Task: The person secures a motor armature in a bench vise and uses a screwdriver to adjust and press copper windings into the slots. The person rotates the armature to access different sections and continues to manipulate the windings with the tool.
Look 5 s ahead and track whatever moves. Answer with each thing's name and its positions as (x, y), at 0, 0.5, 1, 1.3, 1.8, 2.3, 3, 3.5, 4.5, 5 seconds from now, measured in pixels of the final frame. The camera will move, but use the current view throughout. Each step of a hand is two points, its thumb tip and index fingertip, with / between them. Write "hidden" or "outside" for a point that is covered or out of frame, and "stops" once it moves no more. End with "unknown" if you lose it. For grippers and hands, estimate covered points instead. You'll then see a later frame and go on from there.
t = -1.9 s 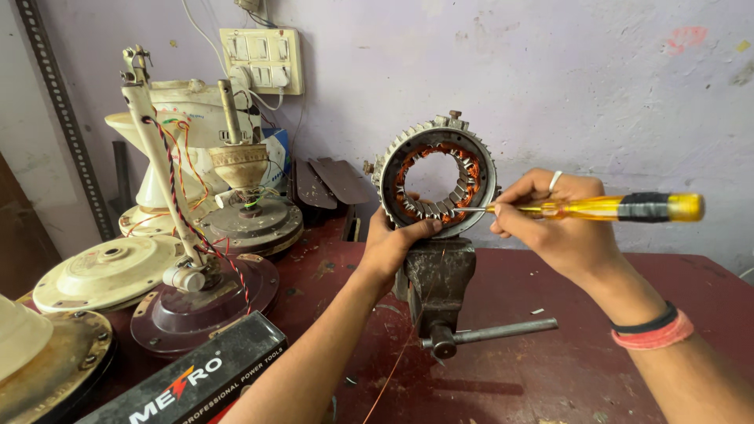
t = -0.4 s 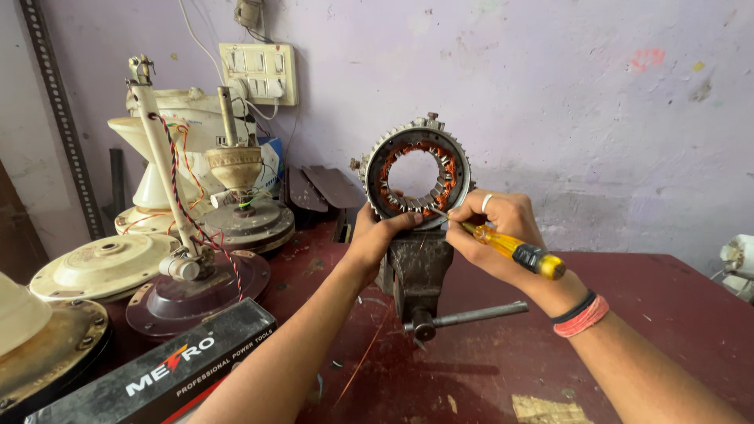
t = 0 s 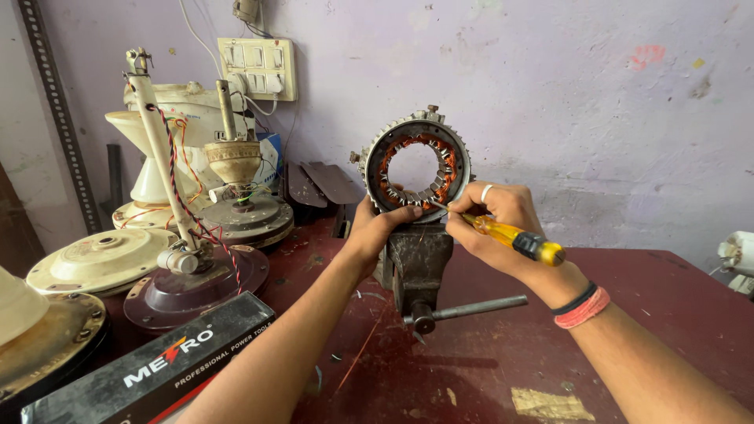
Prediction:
yellow-handled screwdriver: (501, 233) (483, 242) (478, 243) (474, 242) (475, 243) (479, 247) (474, 290) (554, 244) (457, 183) (461, 183)
round motor stator with copper windings: (416, 168) (418, 164) (417, 167) (416, 169) (416, 167) (419, 165) (415, 191) (412, 168) stops
left hand: (417, 210)/(404, 191) (418, 207)/(406, 188) (419, 208)/(404, 188) (418, 211)/(404, 191) (417, 209)/(405, 190) (417, 208)/(405, 189) (416, 232)/(404, 211) (413, 209)/(398, 191) (332, 270)/(290, 223) (208, 390)/(154, 360)
right hand: (454, 214)/(459, 213) (443, 218)/(450, 215) (437, 217)/(447, 208) (435, 220)/(447, 213) (437, 218)/(446, 210) (441, 219)/(450, 215) (436, 244)/(446, 239) (510, 178)/(502, 181) (434, 194)/(449, 183) (436, 195)/(451, 182)

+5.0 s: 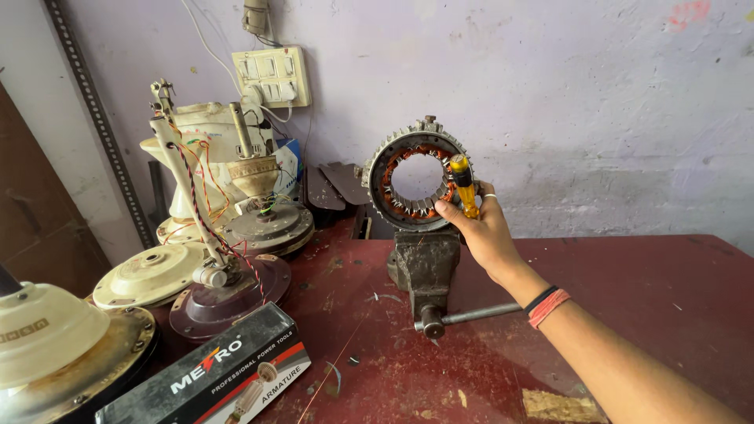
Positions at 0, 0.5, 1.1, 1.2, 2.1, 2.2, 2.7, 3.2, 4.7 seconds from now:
yellow-handled screwdriver: (465, 188) (466, 189) (463, 189) (465, 187) (468, 183) (467, 182) (452, 196) (536, 237) (489, 303)
thin copper wire strand: (332, 367) (332, 367) (332, 367) (332, 367) (332, 367) (332, 367) (332, 367) hidden (411, 393)
left hand: (231, 397)/(186, 371) (228, 384)/(180, 369) (300, 225)/(246, 209) (378, 205)/(306, 183) (422, 216)/(400, 179) (422, 215)/(401, 179) (419, 214)/(410, 191) stops
right hand: (440, 203)/(457, 187) (441, 202)/(459, 186) (440, 207)/(456, 187) (441, 204)/(458, 183) (440, 200)/(455, 187) (439, 200)/(449, 192) (439, 198)/(466, 207) (538, 254)/(554, 258) outside

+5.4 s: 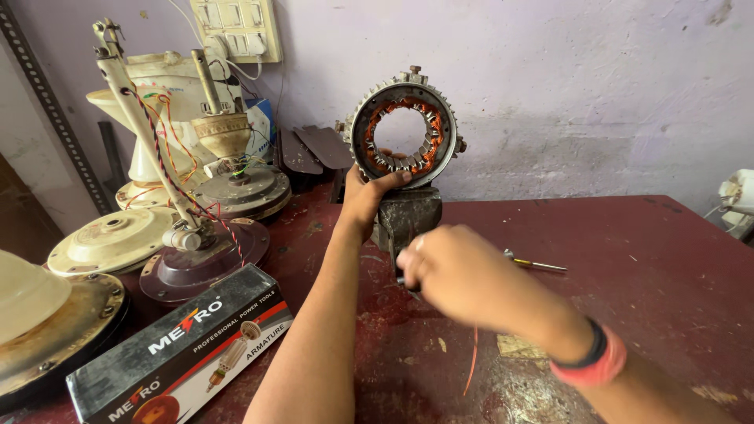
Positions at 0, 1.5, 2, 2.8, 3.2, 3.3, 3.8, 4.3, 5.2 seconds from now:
yellow-handled screwdriver: (518, 261) (518, 261) (518, 261) (518, 261) (518, 261) (518, 261) (518, 261) (518, 261) (486, 256)
thin copper wire strand: (408, 261) hidden (407, 217) (410, 221) (336, 338) (323, 408) hidden hidden hidden
right hand: (409, 270)/(415, 288) outside (414, 199)/(400, 189) (412, 205)/(408, 194) (366, 329)/(371, 323) (350, 381)/(346, 376) (430, 148)/(466, 113) (412, 166)/(414, 156) (480, 259)/(473, 249)

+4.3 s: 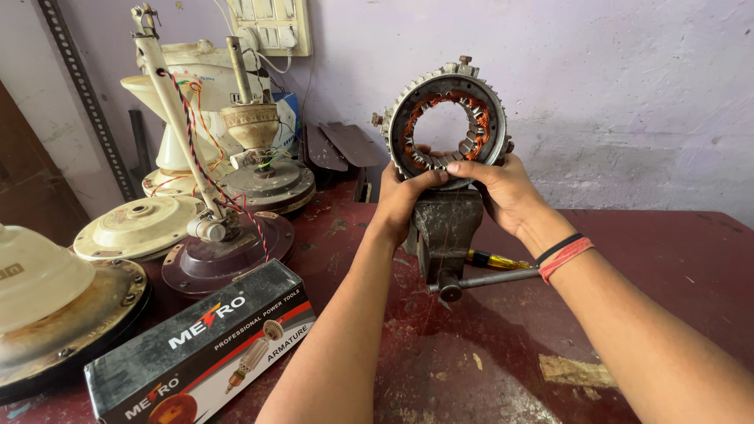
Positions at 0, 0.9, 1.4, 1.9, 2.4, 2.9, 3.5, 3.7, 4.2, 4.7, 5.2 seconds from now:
yellow-handled screwdriver: (501, 263) (529, 266) (636, 118) (636, 113) (573, 138) (547, 215) (525, 211) (513, 219) (507, 211) (506, 164) (512, 186)
right hand: (454, 167)/(454, 156) (517, 268)/(508, 256) (613, 148)/(629, 143) (551, 143)/(556, 129) (522, 165)/(525, 155) (518, 210)/(527, 215) (501, 208)/(504, 205) (485, 213)/(490, 207) (484, 208)/(495, 202) (468, 188)/(461, 173) (477, 191)/(468, 179)

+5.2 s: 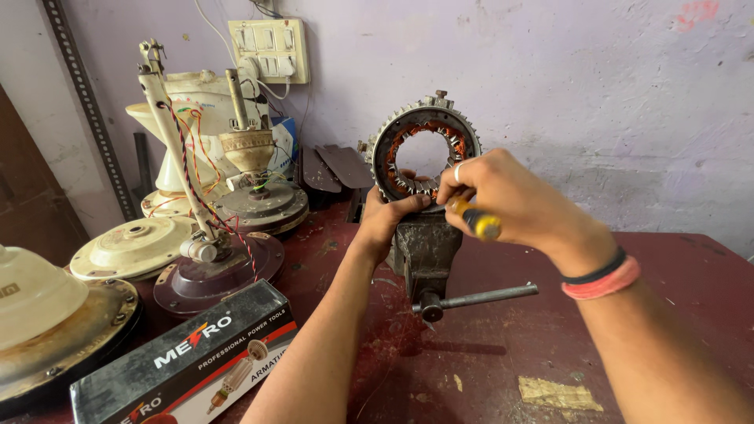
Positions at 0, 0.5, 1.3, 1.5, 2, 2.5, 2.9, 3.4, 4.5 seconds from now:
yellow-handled screwdriver: (469, 214) (491, 184) (432, 243) (432, 239) (526, 171) (518, 147) (494, 171) (533, 160) (531, 193)
right hand: (451, 215)/(443, 204) (441, 191)/(438, 189) (410, 214)/(419, 209) (407, 208)/(418, 207) (457, 176)/(451, 173) (454, 184)/(455, 180) (451, 196)/(450, 195) (469, 189)/(461, 184) (475, 193)/(470, 198)

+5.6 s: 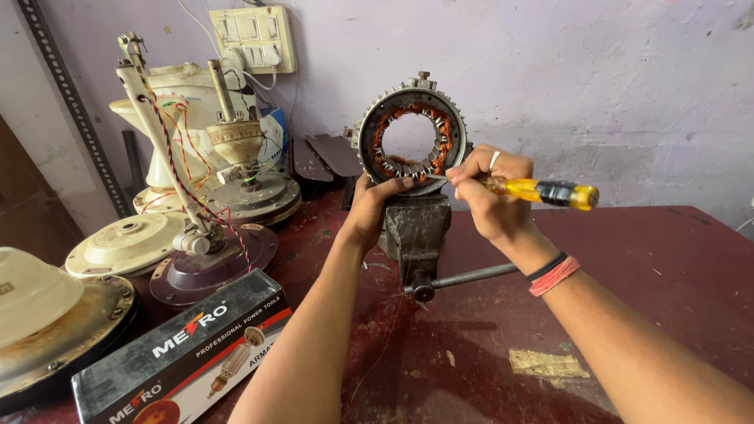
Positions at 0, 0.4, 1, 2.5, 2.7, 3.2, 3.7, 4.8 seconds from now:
yellow-handled screwdriver: (521, 190) (513, 196) (496, 239) (477, 260) (481, 256) (476, 245) (467, 222) (572, 88)
right hand: (467, 176)/(461, 187) (457, 183)/(452, 193) (453, 203)/(451, 207) (446, 215)/(444, 219) (449, 213)/(446, 216) (444, 200)/(442, 203) (436, 193)/(434, 188) (530, 116)/(526, 117)

